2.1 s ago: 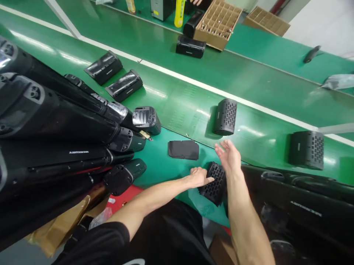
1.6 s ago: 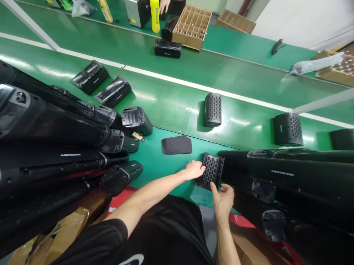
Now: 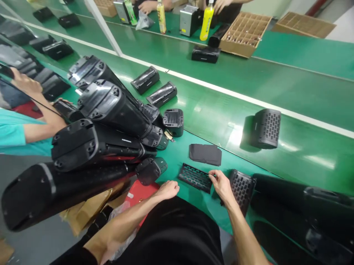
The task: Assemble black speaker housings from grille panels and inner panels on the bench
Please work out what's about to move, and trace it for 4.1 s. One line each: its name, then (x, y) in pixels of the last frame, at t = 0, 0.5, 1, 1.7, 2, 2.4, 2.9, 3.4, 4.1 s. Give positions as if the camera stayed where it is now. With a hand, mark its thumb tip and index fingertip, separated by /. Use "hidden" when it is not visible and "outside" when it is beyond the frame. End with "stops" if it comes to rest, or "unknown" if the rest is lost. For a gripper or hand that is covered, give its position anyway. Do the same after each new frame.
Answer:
black perforated grille panel: (195, 177) (189, 173) (189, 173) (189, 173) (189, 173) (189, 173) (198, 177) (200, 188) (212, 202)
black mesh fabric sheet: (205, 154) (206, 154) (224, 148) (216, 179) (205, 182) (200, 182) (197, 176) (199, 185) (208, 191)
left hand: (179, 189)/(178, 193) (188, 155)/(189, 155) (191, 151)/(190, 151) (206, 168)/(210, 172) (206, 182)/(201, 181) (190, 171)/(190, 173) (184, 169)/(184, 162) (190, 174)/(186, 171) (192, 181)/(191, 175)
right hand: (209, 174)/(210, 176) (199, 154)/(199, 156) (229, 149)/(228, 154) (232, 184)/(225, 177) (233, 181)/(214, 178) (214, 180)/(215, 183) (209, 176)/(213, 170) (216, 182)/(217, 182) (230, 194)/(228, 187)

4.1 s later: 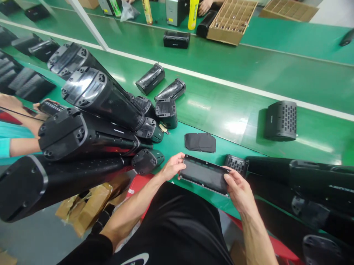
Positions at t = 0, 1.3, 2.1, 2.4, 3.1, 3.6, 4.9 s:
black perforated grille panel: (204, 175) (209, 172) (211, 169) (211, 169) (212, 168) (208, 165) (174, 119)
black mesh fabric sheet: (204, 175) (206, 175) (207, 175) (208, 175) (208, 174) (205, 171) (194, 148)
left hand: (188, 166)/(187, 161) (190, 159)/(187, 160) (191, 164)/(191, 160) (190, 165)/(192, 160) (190, 167)/(192, 158) (186, 154)/(192, 152) (187, 167)/(193, 133)
right hand: (224, 174)/(222, 168) (225, 178)/(225, 170) (227, 176)/(227, 169) (228, 176)/(227, 168) (228, 177)/(228, 167) (230, 172)/(226, 168) (201, 106)/(199, 113)

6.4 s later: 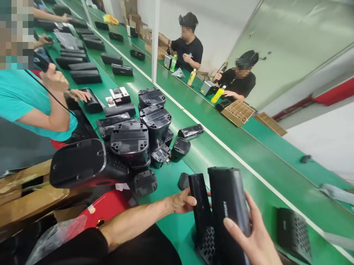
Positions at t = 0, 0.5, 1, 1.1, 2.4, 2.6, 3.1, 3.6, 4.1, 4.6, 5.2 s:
black perforated grille panel: (200, 202) (180, 240) hidden hidden (228, 245) (224, 236) (209, 250) (202, 228) (240, 170) (251, 179) (251, 179)
black speaker shell with logo: (229, 213) (203, 228) (206, 217) (214, 219) (220, 263) (218, 248) (213, 237) (205, 224) (235, 169) (243, 176) (243, 176)
left hand: (197, 204)/(212, 195) (198, 220)/(211, 203) (204, 208)/(210, 194) (208, 210)/(212, 191) (203, 206)/(210, 208) (189, 227)/(194, 193) (190, 211)/(192, 193) (187, 195)/(185, 200) (200, 193)/(199, 196) (214, 227)/(206, 222) (218, 230)/(208, 228)
right hand: (227, 213)/(244, 193) (205, 223)/(229, 206) unknown

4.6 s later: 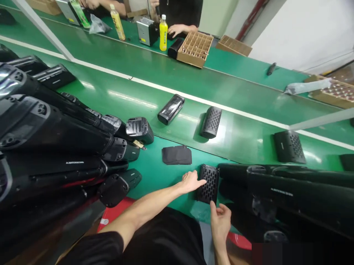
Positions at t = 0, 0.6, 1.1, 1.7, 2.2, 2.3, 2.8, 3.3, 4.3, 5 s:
black perforated grille panel: (208, 184) (210, 186) (170, 191) (172, 192) (172, 192) (172, 192) (172, 192) (173, 189) (177, 199) (182, 204)
black mesh fabric sheet: (176, 155) (176, 155) (176, 155) (178, 156) (222, 139) (232, 144) (186, 181) (173, 190) (177, 199) (182, 205)
left hand: (204, 181)/(197, 180) (206, 182)/(199, 184) (158, 177)/(158, 183) (165, 157)/(163, 157) (166, 155)/(165, 156) (165, 155)/(162, 153) (177, 186)/(175, 184) (162, 187)/(163, 186) (162, 191)/(160, 188) (162, 194)/(163, 189)
right hand: (212, 199)/(218, 203) (221, 202)/(220, 203) (177, 180)/(180, 181) (173, 156)/(174, 159) (226, 141)/(228, 145) (229, 149)/(231, 150) (198, 183)/(191, 183) (180, 188)/(183, 192) (187, 205)/(189, 193) (199, 209)/(198, 195)

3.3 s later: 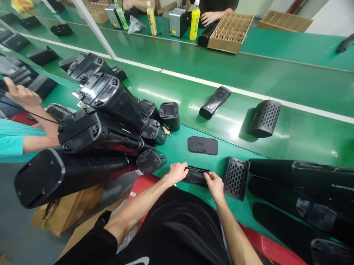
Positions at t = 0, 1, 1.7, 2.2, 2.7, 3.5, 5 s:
black perforated grille panel: (196, 175) (201, 183) (207, 188) (208, 188) (209, 188) (208, 186) (209, 183)
black mesh fabric sheet: (196, 176) (201, 183) (207, 188) (209, 188) (210, 187) (209, 185) (210, 182)
left hand: (187, 169)/(187, 169) (190, 169)/(186, 168) (191, 169)/(191, 167) (192, 172)/(193, 166) (194, 172)/(194, 165) (191, 169)/(193, 164) (188, 169)/(195, 160)
right hand: (204, 173)/(207, 178) (215, 185)/(216, 177) (229, 189)/(227, 178) (233, 189)/(229, 180) (232, 187)/(230, 180) (231, 186)/(229, 178) (230, 187)/(230, 171)

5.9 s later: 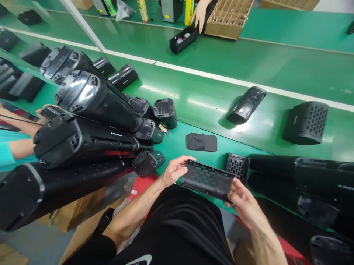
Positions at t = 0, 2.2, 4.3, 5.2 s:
black perforated grille panel: (207, 180) (197, 149) (224, 203) (220, 199)
black mesh fabric sheet: (207, 180) (197, 149) hidden hidden
black speaker shell with logo: (246, 105) (225, 142) (222, 243) (226, 197)
left hand: (188, 172)/(195, 161) (185, 143)/(210, 139) (224, 177)/(234, 204) (195, 182)/(195, 153)
right hand: (225, 191)/(224, 182) (231, 158)/(248, 132) (263, 224)/(254, 159) (247, 210)/(258, 183)

